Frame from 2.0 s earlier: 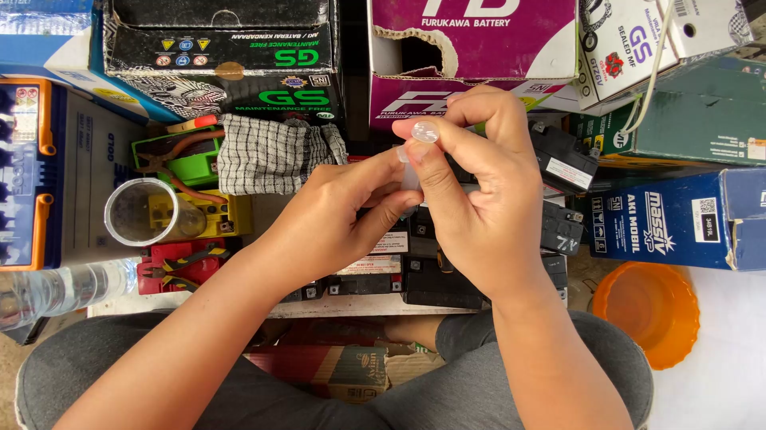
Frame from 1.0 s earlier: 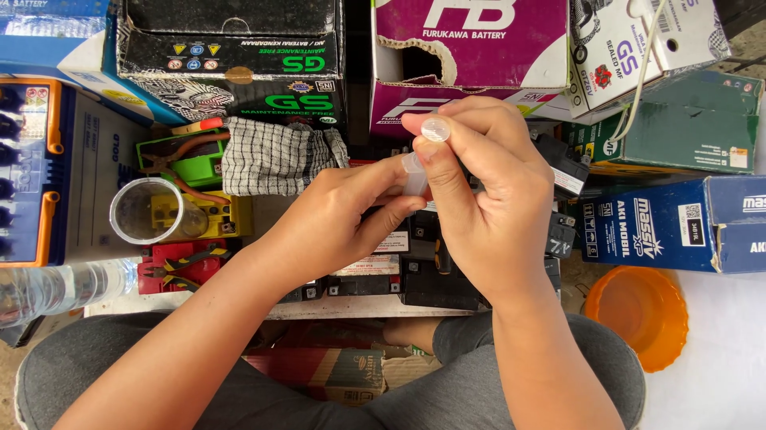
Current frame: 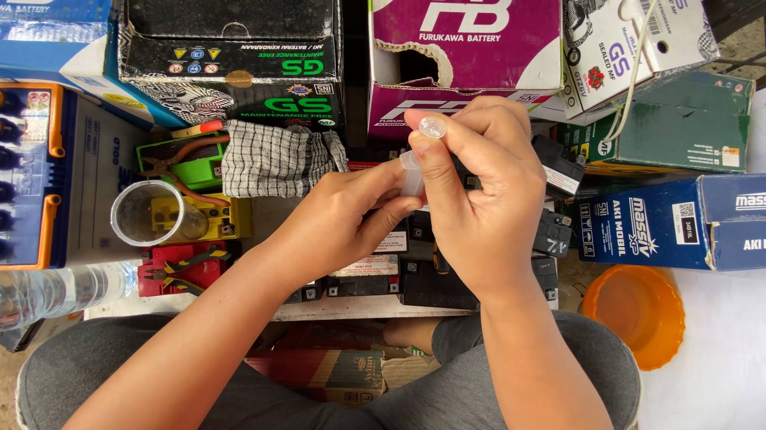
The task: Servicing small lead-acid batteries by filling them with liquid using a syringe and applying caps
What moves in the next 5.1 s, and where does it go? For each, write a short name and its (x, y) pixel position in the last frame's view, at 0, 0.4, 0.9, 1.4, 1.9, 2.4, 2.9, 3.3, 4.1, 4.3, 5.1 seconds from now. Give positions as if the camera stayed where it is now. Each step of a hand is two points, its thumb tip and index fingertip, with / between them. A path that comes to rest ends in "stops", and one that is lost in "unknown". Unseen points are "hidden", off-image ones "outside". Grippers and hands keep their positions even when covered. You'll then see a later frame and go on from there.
clear plastic syringe: (412, 173) (412, 175) (412, 176) (413, 172) (414, 170) (417, 166) (419, 162) (422, 157) (412, 172) (414, 180) (633, 408)
left hand: (414, 203)/(390, 204) (411, 198)/(436, 156) (403, 141)/(448, 122) (410, 147)/(441, 138) (411, 150)/(444, 134) (413, 152)/(443, 139) (413, 153)/(443, 147) (416, 157)/(446, 151) (406, 161)/(434, 154) (407, 164)/(436, 156) (598, 384)/(620, 368)
right hand: (425, 130)/(413, 109) (423, 132)/(413, 119) (426, 131)/(404, 118) (424, 122)/(405, 105) (429, 110)/(413, 89) (431, 104)/(415, 85) (436, 98)/(417, 86) (440, 89)/(423, 74) (429, 97)/(413, 69) (431, 111)/(416, 80) outside/(642, 304)

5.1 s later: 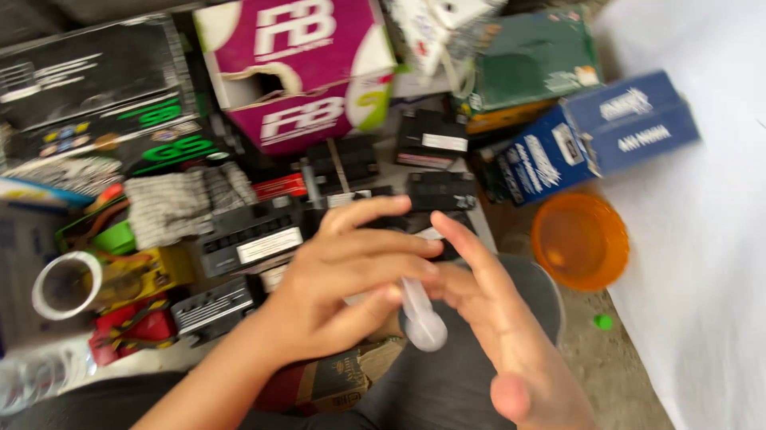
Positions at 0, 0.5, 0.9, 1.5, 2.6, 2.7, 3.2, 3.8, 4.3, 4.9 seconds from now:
clear plastic syringe: (415, 299) (622, 312) (628, 286) (591, 273) (589, 272) (589, 272) (591, 271) (591, 268) (607, 257) (436, 205)
left hand: (395, 291)/(435, 275) (608, 308)/(635, 311) (614, 289)/(635, 289) (583, 275)/(585, 268) (588, 278)/(580, 267) (590, 278)/(579, 268) (593, 278)/(583, 269) (591, 275)/(582, 267) (588, 265)/(613, 234) (436, 234)/(450, 202)
right hand: (517, 401)/(439, 218) (617, 352)/(620, 287) (603, 309)/(619, 270) (553, 278)/(575, 261) (553, 277)/(566, 263) (552, 277)/(565, 263) (551, 276)/(563, 263) (558, 273)/(562, 264) (605, 259)/(607, 242) (450, 203)/(429, 180)

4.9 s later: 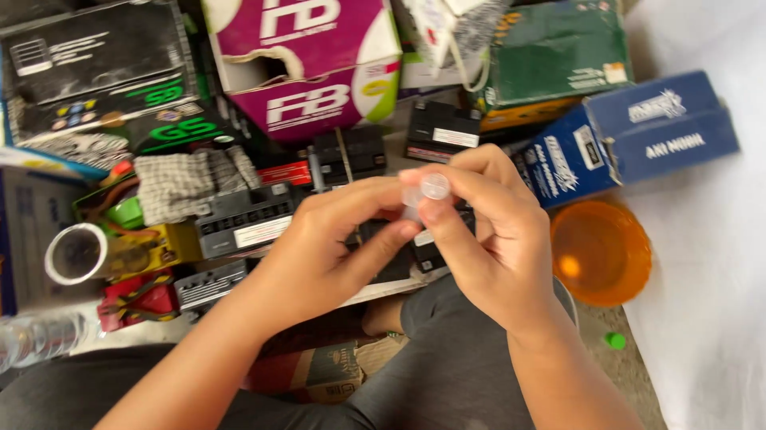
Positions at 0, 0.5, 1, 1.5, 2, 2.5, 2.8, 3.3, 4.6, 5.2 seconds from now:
clear plastic syringe: (415, 201) (221, 156) (226, 152) (238, 174) (234, 168) (235, 163) (244, 158) (243, 157) (236, 144) (234, 134)
left hand: (414, 231)/(432, 198) (238, 186)/(243, 147) (242, 181)/(247, 145) (256, 200)/(250, 156) (248, 192)/(258, 165) (253, 185)/(261, 172) (263, 183)/(268, 167) (259, 183)/(268, 167) (261, 187)/(274, 170) (261, 191)/(278, 168)
right hand: (427, 199)/(410, 173) (200, 141)/(189, 125) (215, 144)/(211, 130) (230, 174)/(225, 159) (227, 163)/(218, 141) (211, 144)/(210, 145) (221, 133)/(220, 133) (215, 126)/(212, 121) (189, 86)/(196, 76) (177, 57)/(186, 50)

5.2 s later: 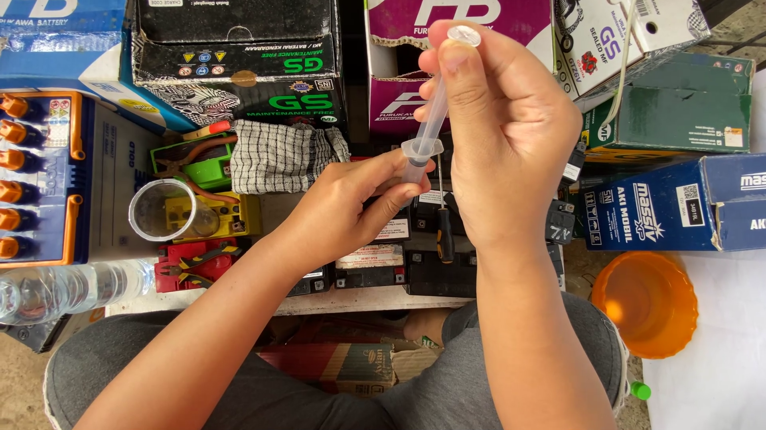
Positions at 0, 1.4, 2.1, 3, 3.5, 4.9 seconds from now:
clear plastic syringe: (429, 129) (414, 133) (407, 132) (366, 122) (537, 329) (669, 347)
left hand: (414, 190)/(428, 168) (409, 190)/(425, 159) (408, 188)/(417, 153) (401, 188)/(405, 146) (522, 281)/(530, 264) (661, 329)/(691, 324)
right hand: (462, 44)/(437, 33) (450, 72)/(429, 43) (421, 97)/(411, 55) (460, 216)/(443, 175) outside/(573, 259) (652, 353)/(664, 334)

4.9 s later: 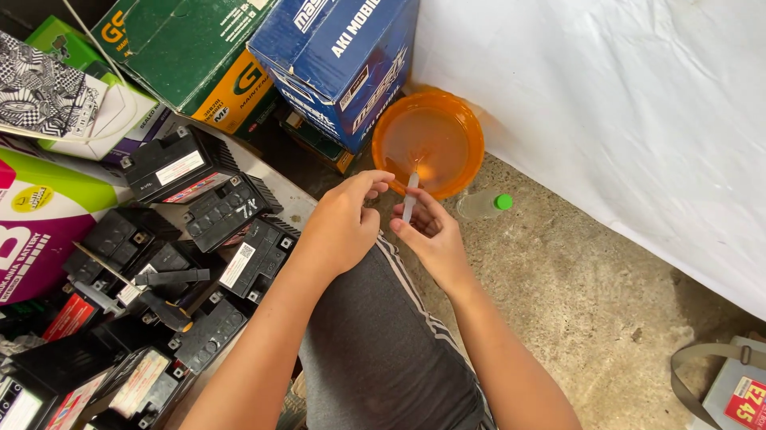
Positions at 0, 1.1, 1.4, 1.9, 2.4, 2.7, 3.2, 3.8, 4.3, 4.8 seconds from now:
clear plastic syringe: (409, 199) (370, 206) (284, 236) outside outside outside outside outside outside outside
left hand: (363, 210)/(387, 177) (357, 220)/(377, 175) (281, 246)/(279, 211) outside outside outside outside outside outside outside
right hand: (390, 225)/(407, 188) (374, 214)/(380, 200) (296, 236)/(290, 204) outside outside outside outside outside outside outside

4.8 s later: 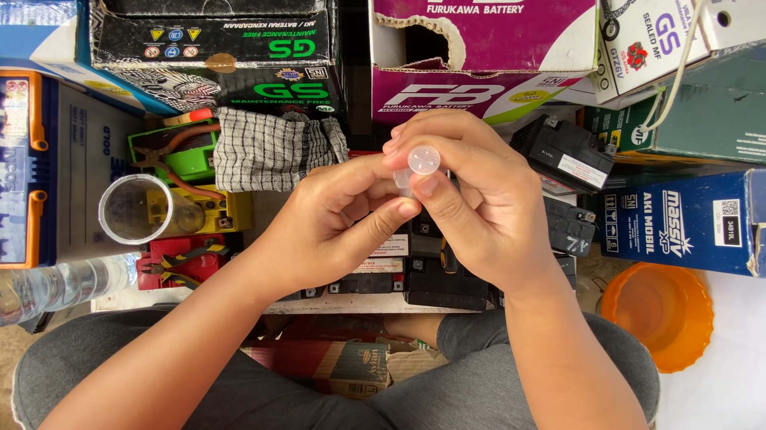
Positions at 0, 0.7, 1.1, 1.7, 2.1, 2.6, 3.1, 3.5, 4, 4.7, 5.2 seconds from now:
clear plastic syringe: (409, 177) (414, 163) (417, 162) (427, 152) (435, 146) (437, 159) (415, 152) (473, 399) outside outside (690, 395)
left hand: (407, 213)/(419, 156) (419, 195)/(432, 149) (419, 199)/(436, 156) (423, 200)/(425, 196) (420, 204)/(440, 182) (417, 214)/(442, 182) (418, 228)/(435, 173) (518, 356)/(542, 348) outside (676, 399)/(732, 411) (669, 373)/(723, 376)
right hand: (423, 170)/(389, 159) (427, 136)/(402, 128) (431, 123)/(407, 117) (453, 104)/(426, 92) (482, 51)/(436, 61) (491, 113)/(452, 43) (501, 353)/(519, 297) outside/(563, 396) outside outside/(695, 408) (653, 415)/(694, 376)

